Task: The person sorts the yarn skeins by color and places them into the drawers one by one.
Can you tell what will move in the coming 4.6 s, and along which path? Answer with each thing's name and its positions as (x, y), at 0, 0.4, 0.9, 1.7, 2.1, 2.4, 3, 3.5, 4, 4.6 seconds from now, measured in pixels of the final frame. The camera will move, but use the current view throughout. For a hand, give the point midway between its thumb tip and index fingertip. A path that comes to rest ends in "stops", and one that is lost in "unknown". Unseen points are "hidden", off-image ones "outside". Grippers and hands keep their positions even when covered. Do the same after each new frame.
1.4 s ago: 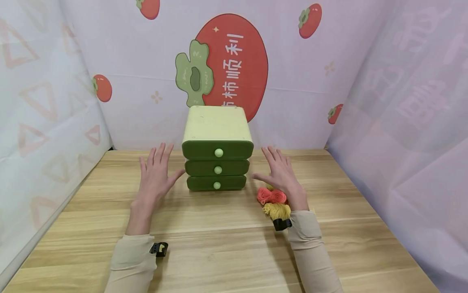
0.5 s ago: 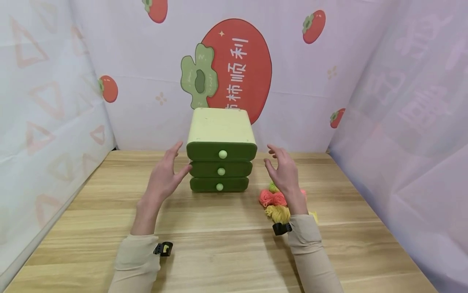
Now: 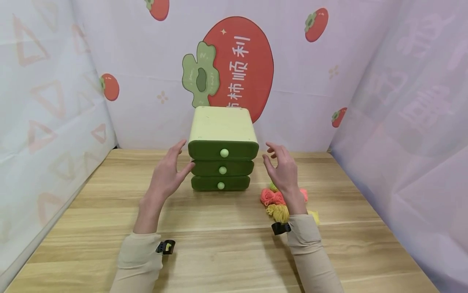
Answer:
green top drawer with round knob: (223, 151) (223, 151) (223, 151) (223, 150) (224, 151) (224, 155) (225, 161) stops
left hand: (189, 153) (191, 152) (193, 150) (194, 152) (195, 151) (196, 150) (199, 153) (200, 154) unknown
right hand: (265, 150) (259, 147) (238, 151) (224, 154) (224, 156) (224, 159) (225, 165) (225, 169) (227, 170) (243, 174)

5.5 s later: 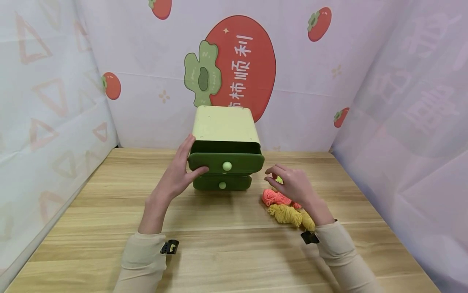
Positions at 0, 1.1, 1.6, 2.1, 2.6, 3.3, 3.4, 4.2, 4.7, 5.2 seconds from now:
neon green yarn skein: (279, 181) (279, 181) (279, 180) (280, 180) (281, 179) (280, 170) (279, 168) (274, 146) (251, 142) (231, 144)
right hand: (267, 179) (278, 184) (278, 185) (281, 186) (281, 183) (281, 170) (281, 168) (277, 150) (255, 144) (235, 146)

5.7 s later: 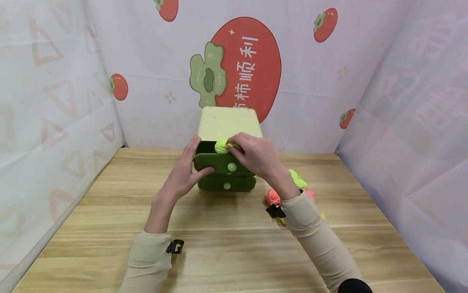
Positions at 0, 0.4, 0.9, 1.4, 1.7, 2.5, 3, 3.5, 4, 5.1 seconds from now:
right hand: (227, 147) (221, 149) (224, 150) (237, 148) (244, 148) (259, 152) (275, 149) (281, 156) (287, 165) (295, 179)

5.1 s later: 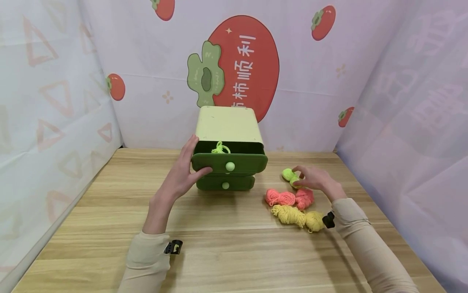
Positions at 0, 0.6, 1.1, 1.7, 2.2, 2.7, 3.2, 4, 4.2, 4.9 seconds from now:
neon green yarn skein: (292, 177) (292, 177) (294, 173) (293, 166) (290, 159) (285, 153) (279, 147) (258, 140) (252, 140) (245, 149)
right hand: (294, 178) (294, 178) (297, 175) (295, 169) (293, 163) (291, 158) (286, 153) (265, 147) (260, 147) (256, 148)

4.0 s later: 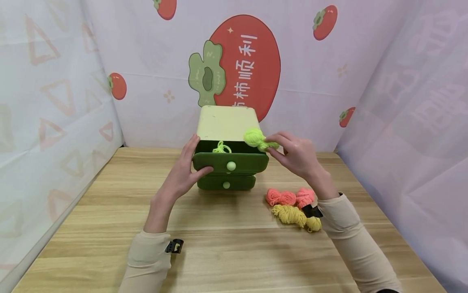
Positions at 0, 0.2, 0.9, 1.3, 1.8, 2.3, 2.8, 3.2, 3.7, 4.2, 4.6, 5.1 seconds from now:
green top drawer with round knob: (231, 163) (231, 163) (231, 163) (231, 163) (231, 163) (231, 163) (231, 164) (231, 160) (230, 156) (230, 152) stops
neon green yarn skein: (260, 140) (254, 140) (247, 149) (245, 152) (245, 152) (245, 152) (245, 152) (245, 152) hidden hidden hidden hidden
right hand: (267, 146) (262, 147) (257, 148) (257, 149) (254, 153) (236, 167) (229, 171) (229, 166) (229, 160) (229, 156) (228, 155) (229, 160)

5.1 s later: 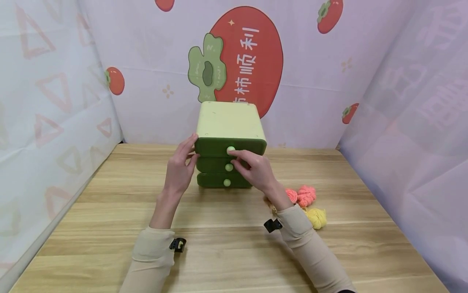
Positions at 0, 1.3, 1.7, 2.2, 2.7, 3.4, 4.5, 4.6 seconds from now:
green middle drawer with round knob: (229, 165) (230, 166) (229, 165) (229, 166) (230, 166) (229, 170) (229, 184) (229, 185)
right hand: (229, 158) (229, 170) (228, 170) (229, 171) (229, 171) (229, 175) (230, 194) (230, 194)

